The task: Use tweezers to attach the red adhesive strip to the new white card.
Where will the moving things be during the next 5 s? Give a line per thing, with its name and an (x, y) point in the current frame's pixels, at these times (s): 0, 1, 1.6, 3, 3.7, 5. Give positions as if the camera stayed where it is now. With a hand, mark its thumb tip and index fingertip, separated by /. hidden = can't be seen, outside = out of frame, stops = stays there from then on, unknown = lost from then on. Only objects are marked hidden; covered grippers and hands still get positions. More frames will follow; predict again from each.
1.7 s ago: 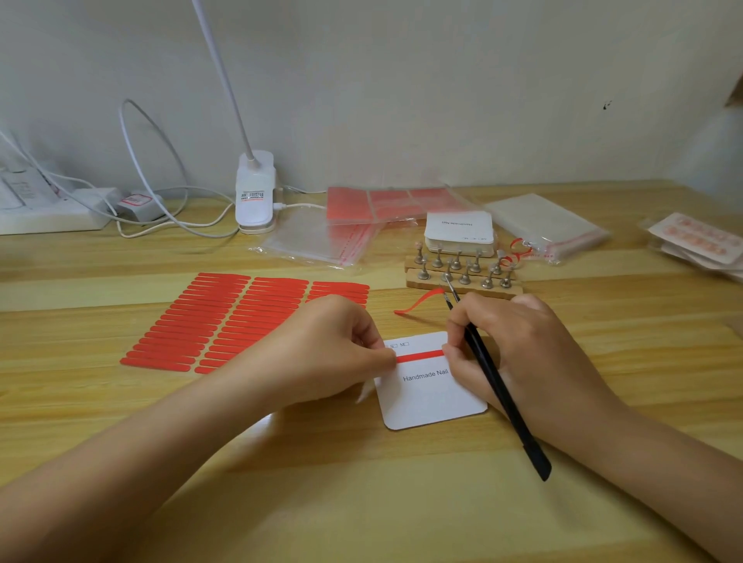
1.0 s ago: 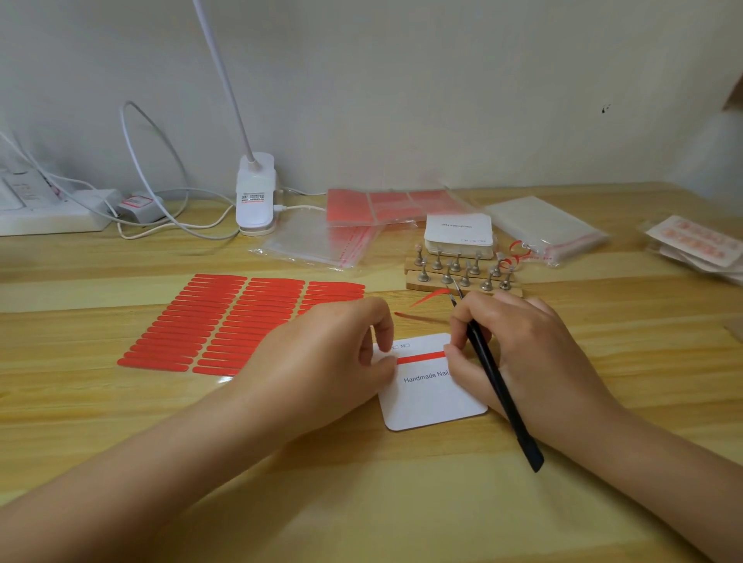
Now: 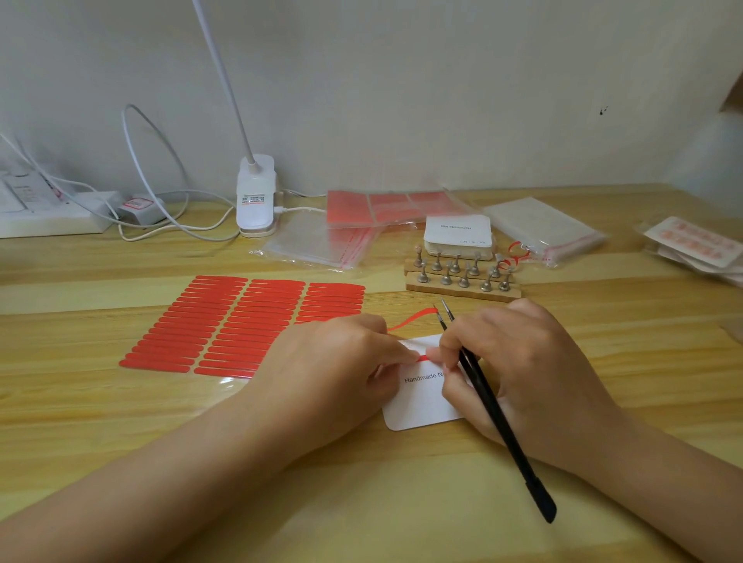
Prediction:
white Handmade Nail card: (425, 387) (425, 387) (432, 384) (434, 385) (418, 350) (418, 350)
black tweezers: (495, 409) (507, 409) (505, 406) (514, 401) (545, 397) (531, 396)
red adhesive strip: (423, 359) (415, 360) (433, 356) (421, 361) (412, 331) (412, 331)
red adhesive strip: (413, 317) (430, 317) (432, 313) (439, 309) (433, 291) (413, 292)
left hand: (402, 353)/(436, 343) (374, 356)/(391, 356) (427, 373)/(445, 335) (416, 376)/(376, 392) (399, 305)/(384, 335) (384, 292)/(386, 307)
right hand: (452, 361)/(451, 360) (467, 363)/(471, 360) (466, 355)/(468, 355) (474, 350)/(469, 351) (471, 332)/(471, 342) (459, 332)/(464, 349)

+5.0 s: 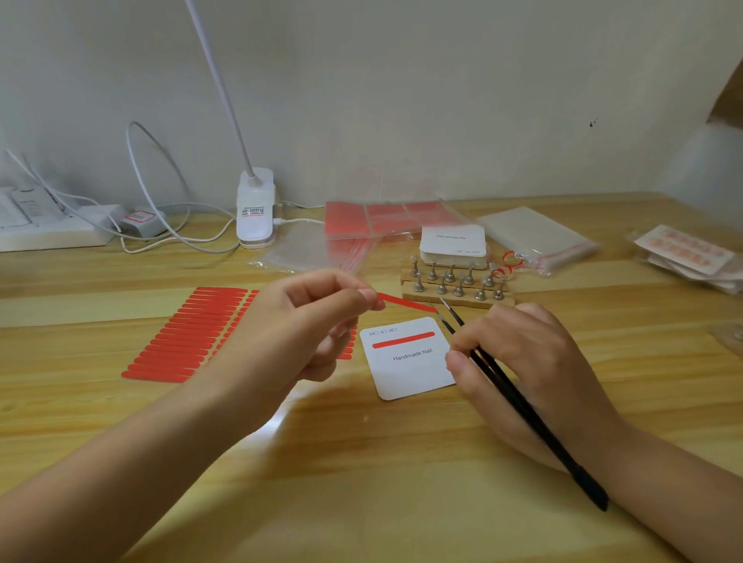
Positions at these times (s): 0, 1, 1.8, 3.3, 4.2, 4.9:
black tweezers: (522, 403) (551, 361) (547, 361) (499, 389) (488, 389) (486, 424)
red adhesive strip: (406, 303) (429, 313) (430, 326) (423, 367) (422, 369) (411, 373)
left hand: (379, 303)/(380, 318) (399, 322)/(408, 334) (399, 328)/(408, 345) (401, 363)/(378, 376) (403, 362)/(375, 376) (407, 367)/(374, 375)
right hand: (452, 341)/(458, 357) (464, 313)/(491, 315) (460, 317)/(488, 315) (445, 353)/(452, 346) (447, 361)/(443, 354) (432, 382)/(423, 371)

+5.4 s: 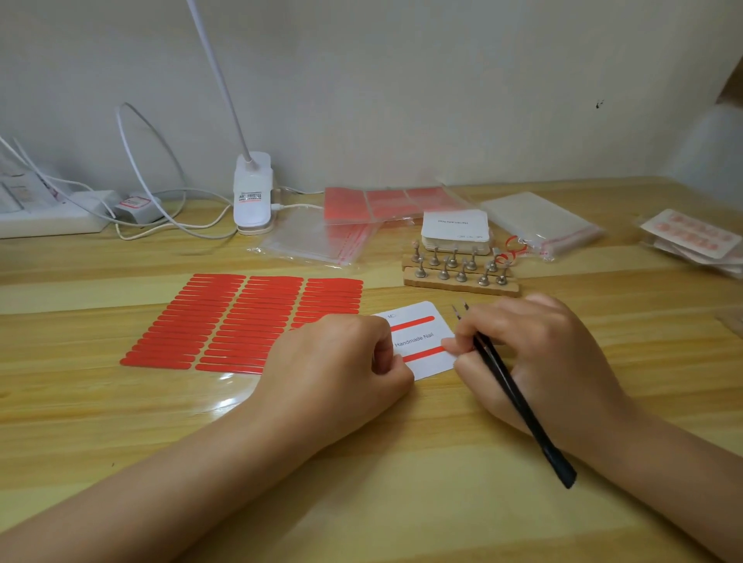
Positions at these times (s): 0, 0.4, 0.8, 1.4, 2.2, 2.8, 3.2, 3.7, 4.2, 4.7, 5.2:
white Handmade Nail card: (414, 341) (424, 339) (413, 342) (412, 342) (411, 347) (410, 344) (421, 321) (423, 328) (436, 349) (429, 353) (427, 354)
black tweezers: (513, 392) (513, 391) (510, 394) (505, 400) (528, 394) (514, 347) (543, 329) (563, 327) (554, 365) (543, 384) (540, 404)
red adhesive strip: (410, 324) (417, 323) (405, 326) (408, 324) (404, 330) (401, 328) (414, 300) (416, 304) (428, 324) stops
red adhesive strip: (423, 354) (430, 354) (427, 354) (429, 353) (414, 362) (415, 357) (425, 338) (428, 349) (440, 371) (434, 375) (428, 376)
left hand: (403, 348)/(373, 362) (417, 362)/(431, 358) (403, 387)/(402, 394) (426, 395)/(413, 384) (388, 381)/(368, 396) (387, 382)/(369, 397) (397, 370)/(382, 363) (400, 313)/(420, 305) (409, 326)/(434, 328) (409, 338)/(442, 338) (404, 341)/(442, 335)
right hand: (460, 349)/(464, 355) (462, 344)/(465, 350) (465, 354)/(465, 354) (469, 348)/(466, 355) (467, 342)/(462, 348) (442, 335)/(453, 323) (455, 316)/(482, 295) (474, 280)/(499, 280) (450, 305)/(434, 302) (431, 341)/(455, 341) (435, 349)/(455, 356)

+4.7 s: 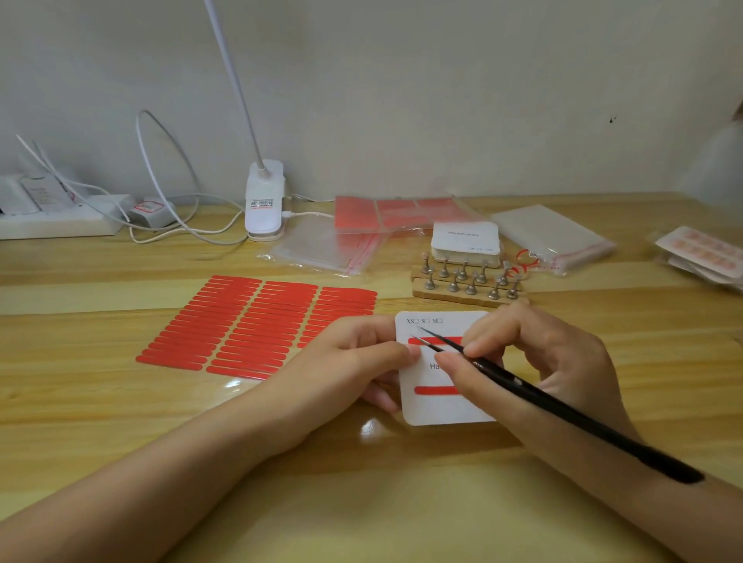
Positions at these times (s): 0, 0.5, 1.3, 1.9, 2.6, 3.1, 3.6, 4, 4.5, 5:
white Handmade Nail card: (439, 368) (437, 368) (437, 369) (439, 368) (439, 369) (438, 366) (440, 366) (443, 363) (436, 350) (431, 345)
black tweezers: (557, 406) (554, 426) (547, 431) (556, 420) (554, 421) (549, 427) (555, 421) (561, 421) (614, 388) (680, 340)
red adhesive strip: (442, 340) (439, 342) (439, 342) (440, 342) (440, 342) (439, 341) (442, 341) (444, 339) (461, 312) (564, 259)
red adhesive strip: (443, 390) (437, 392) (435, 391) (437, 390) (438, 391) (436, 389) (439, 389) (441, 385) (440, 370) (434, 365)
left hand: (419, 352)/(452, 353) (413, 355)/(452, 350) (411, 355)/(453, 353) (410, 351)/(453, 351) (414, 352)/(455, 354) (415, 352)/(454, 354) (412, 349)/(453, 348) (409, 349)/(449, 344) (397, 342)/(437, 326) (392, 338)/(431, 320)
right hand: (442, 357)/(466, 358) (446, 365)/(465, 373) (444, 360)/(460, 373) (448, 358)/(462, 371) (446, 363)/(464, 370) (444, 358)/(459, 369) (448, 357)/(457, 368) (457, 355)/(462, 365) (504, 322)/(520, 332) (580, 261)/(586, 266)

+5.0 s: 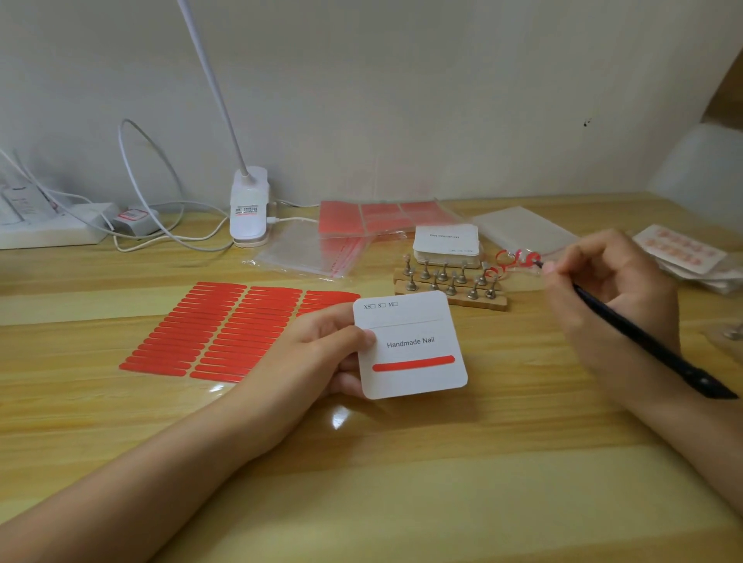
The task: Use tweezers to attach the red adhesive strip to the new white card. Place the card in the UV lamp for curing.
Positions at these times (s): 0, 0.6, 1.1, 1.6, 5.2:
white Handmade Nail card: (410, 345) (417, 366) (407, 364) stops
black tweezers: (636, 332) (659, 304) (644, 307) (662, 296) hidden
red adhesive strip: (531, 259) (571, 257) (540, 265) hidden hidden
red adhesive strip: (413, 363) (418, 387) (408, 378) stops
left hand: (371, 338)/(408, 319) (390, 351)/(392, 282) (399, 339)/(424, 274) (441, 312)/(480, 268) unknown
right hand: (546, 260)/(550, 265) (571, 256)/(584, 256) (568, 265)/(531, 256) (610, 231)/(556, 242) unknown

